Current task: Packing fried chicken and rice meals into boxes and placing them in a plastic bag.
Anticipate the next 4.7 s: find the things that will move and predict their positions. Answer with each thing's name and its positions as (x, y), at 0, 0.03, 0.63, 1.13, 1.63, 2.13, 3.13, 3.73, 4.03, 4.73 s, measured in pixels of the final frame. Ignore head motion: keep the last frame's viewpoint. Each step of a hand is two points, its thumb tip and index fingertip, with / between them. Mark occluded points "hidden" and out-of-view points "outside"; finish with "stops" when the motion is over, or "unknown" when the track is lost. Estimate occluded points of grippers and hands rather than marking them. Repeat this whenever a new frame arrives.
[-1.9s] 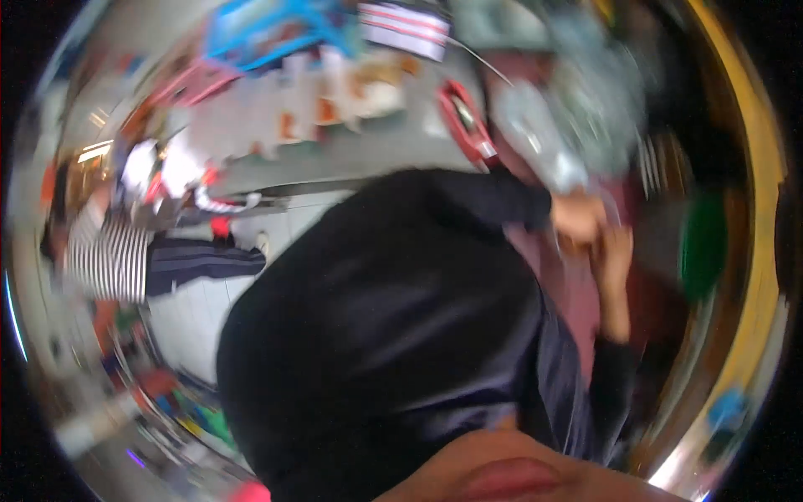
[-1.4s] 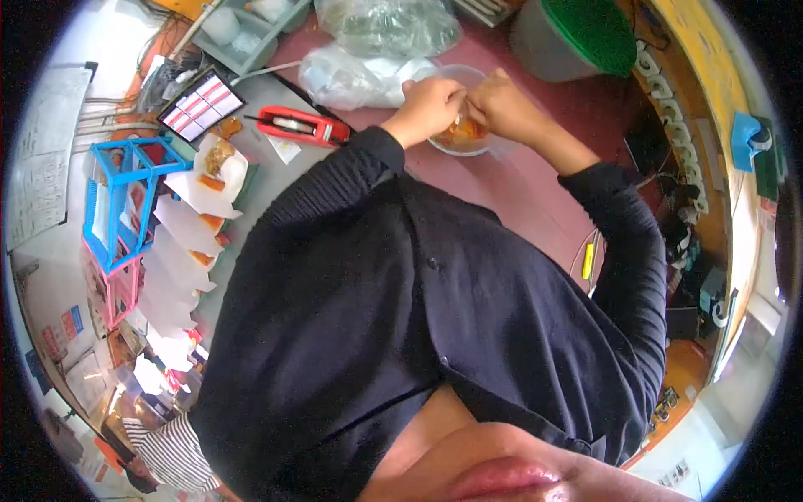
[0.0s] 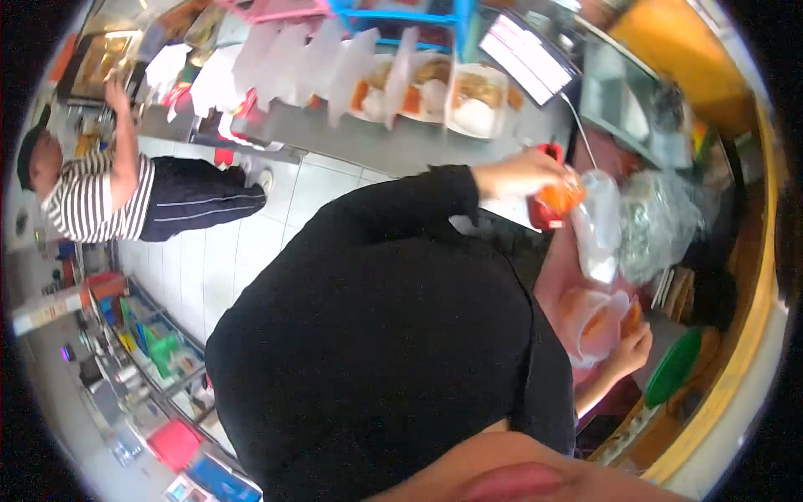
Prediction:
orange sauce packet: (561, 197) (548, 176) (311, 94) hidden hidden hidden hidden hidden hidden hidden
orange sauce packet: (631, 319) (636, 304) (358, 51) hidden hidden hidden hidden hidden hidden hidden
orange sauce packet: hidden hidden hidden hidden hidden (578, 292) (412, 77) hidden hidden hidden
left hand: (566, 190)/(573, 190) (538, 165)/(548, 161) (248, 72)/(254, 72) (298, 46)/(306, 36) (587, 261)/(607, 249) (609, 315)/(626, 300) (325, 194)/(326, 183) (317, 203)/(324, 192) (366, 183)/(371, 180) (600, 309)/(613, 299)
right hand: (642, 319)/(635, 318) (646, 302)/(638, 301) (361, 42)/(360, 50) (645, 223)/(649, 225) (593, 317)/(594, 315) (613, 340)/(615, 336) (327, 53)/(328, 54) (479, 63)/(492, 55) (640, 317)/(643, 312) (607, 333)/(610, 326)

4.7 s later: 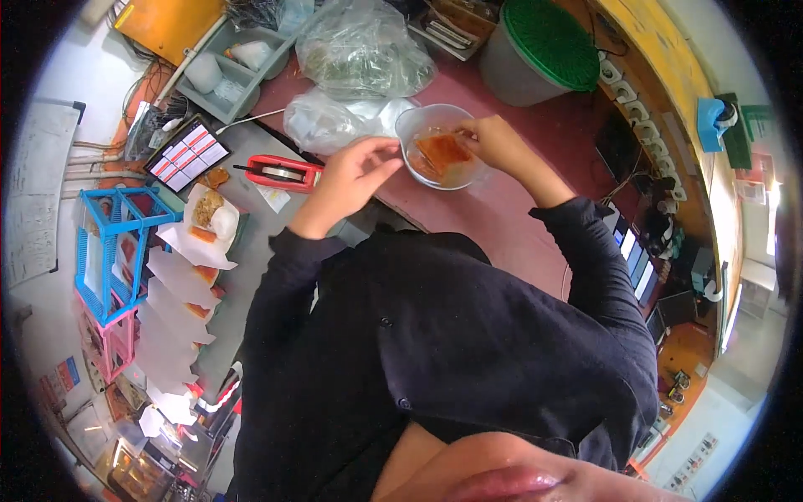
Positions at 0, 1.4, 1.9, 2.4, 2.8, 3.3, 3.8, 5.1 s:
orange sauce packet: hidden hidden (434, 166) (437, 152) (431, 137) (275, 183) (166, 413) (174, 395)
orange sauce packet: (444, 151) (444, 169) (452, 161) (457, 152) (478, 136) (483, 137) hidden hidden
left hand: (397, 169)/(397, 143) (441, 153)/(439, 153) (440, 135)/(440, 136) (444, 123)/(443, 124) (427, 114)/(430, 111) (250, 189)/(255, 175) (164, 425)/(163, 419) (287, 331)/(289, 331)
right hand: (461, 141)/(456, 134) (454, 157)/(446, 131) (452, 143)/(457, 140) (463, 137)/(458, 125) (486, 115)/(485, 112) (485, 120)/(490, 115) (233, 208)/(237, 194) (259, 178)/(262, 150)

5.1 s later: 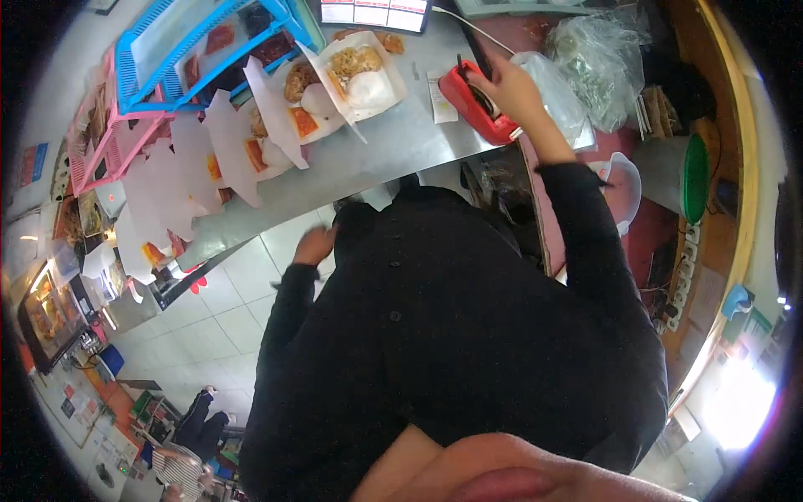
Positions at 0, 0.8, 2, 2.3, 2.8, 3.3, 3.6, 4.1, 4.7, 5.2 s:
large clear bag of green packets: (598, 69) (598, 69) (598, 69) (583, 57) (610, 58) (605, 67) (590, 62) (598, 61) stops
bunch of green packets: hidden hidden hidden hidden hidden hidden (584, 69) (645, 42) (410, 38) (280, 88)
left hand: (336, 239)/(332, 239) (432, 145)/(428, 125) (399, 178)/(397, 159) (383, 178)/(382, 170) (590, 86)/(601, 52) (579, 54)/(569, 38) (524, 37)/(519, 11) (487, 37)/(485, 23) (402, 24)/(411, 8) (258, 73)/(267, 64)
right hand: (461, 83)/(473, 61) (443, 86)/(454, 64) (576, 20)/(583, 19) (610, 49)/(610, 55) (595, 65)/(599, 56) (581, 65)/(579, 50) (579, 73)/(577, 57) (651, 46)/(658, 42) (413, 50)/(411, 35) (369, 28)/(366, 32)

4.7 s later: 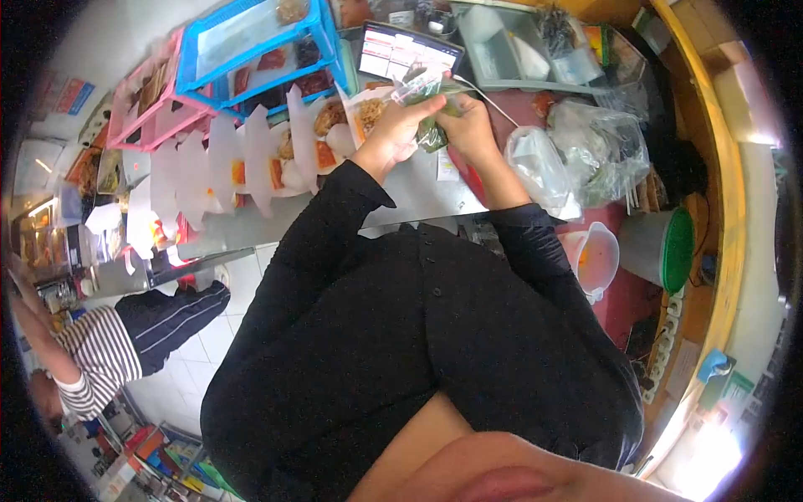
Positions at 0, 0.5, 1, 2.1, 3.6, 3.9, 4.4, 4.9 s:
bunch of green packets: (429, 103) (316, 119) (264, 141) (194, 177) (150, 220) (161, 225) (170, 258) (166, 267)
small green packet: hidden (397, 122) (418, 135) hidden hidden hidden hidden hidden
left hand: (424, 91)/(435, 77) (301, 101)/(310, 96) (246, 124)/(257, 121) (179, 168)/(185, 162) (141, 225)/(144, 212) (152, 229)/(157, 211) (158, 257)/(159, 247) (156, 268)/(156, 258)
right hand: (430, 113)/(431, 100) (399, 87)/(397, 89) (382, 94)/(398, 89) (246, 143)/(257, 142) (172, 191)/(170, 171) (173, 238)/(172, 224) (167, 218)/(172, 213) (150, 227)/(148, 217)

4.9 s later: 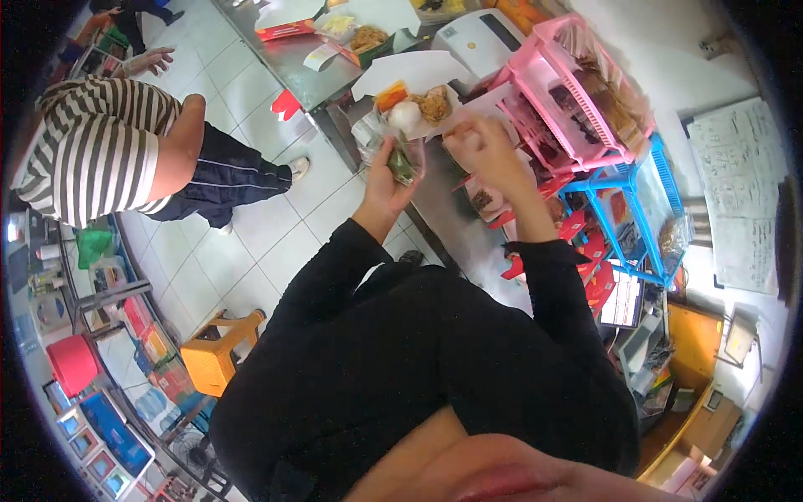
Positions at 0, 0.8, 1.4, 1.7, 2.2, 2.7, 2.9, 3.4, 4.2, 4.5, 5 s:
red takeaway meal box: (600, 286) (600, 286) (600, 286) (600, 286) (600, 286) (600, 286) (600, 286) (538, 334) (538, 346) stops
bunch of green packets: (398, 158) (451, 217) (620, 397) (614, 422) (632, 400) hidden hidden hidden hidden hidden hidden
small green packet: hidden hidden (585, 312) (585, 312) (585, 312) (585, 312) (585, 312) (537, 330) hidden hidden hidden
left hand: (388, 138)/(401, 134) (457, 200)/(475, 197) (617, 441)/(635, 440) outside (600, 435)/(625, 421) (598, 347)/(619, 312) (567, 341)/(581, 307) (547, 301)/(548, 294) (520, 342)/(536, 326) (512, 353)/(539, 332) (515, 354)/(539, 338)
right hand: (465, 136)/(470, 122) (438, 229)/(440, 186) (620, 374)/(627, 376) (619, 408)/(622, 409) (635, 396)/(636, 395) (638, 416)/(640, 419) (617, 322)/(621, 317) (569, 328)/(587, 317) (536, 364)/(558, 349) (529, 371)/(549, 351) (529, 367)/(543, 353)

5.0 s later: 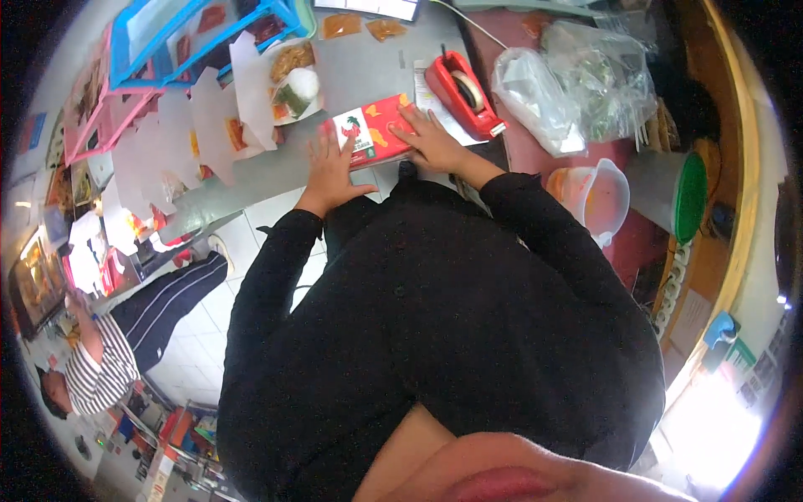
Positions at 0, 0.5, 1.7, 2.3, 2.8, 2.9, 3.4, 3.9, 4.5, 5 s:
red takeaway meal box: (373, 132) (375, 121) (374, 121) (373, 119) (376, 109) (377, 108) (363, 141) (368, 137) (364, 138) (371, 137)
white paper receipt: (425, 90) (425, 90) (425, 90) (425, 90) (425, 90) (425, 90) (392, 101) (371, 138) stops
left hand: (371, 169)/(360, 131) (370, 155)/(382, 131) (371, 155)/(375, 125) (378, 151)/(376, 120) (383, 141)/(388, 112) (378, 139)/(386, 112) (367, 164)/(361, 136) (369, 149)/(371, 121) (369, 157)/(369, 122) (372, 160)/(372, 122)
right hand: (412, 151)/(392, 128) (491, 104)/(491, 102) (512, 146)/(518, 147) (491, 146)/(486, 150) (390, 128)/(397, 141) (397, 132)/(411, 139) (404, 129)/(405, 116) (496, 105)/(500, 103) (514, 136)/(518, 139) (388, 144)/(406, 120)

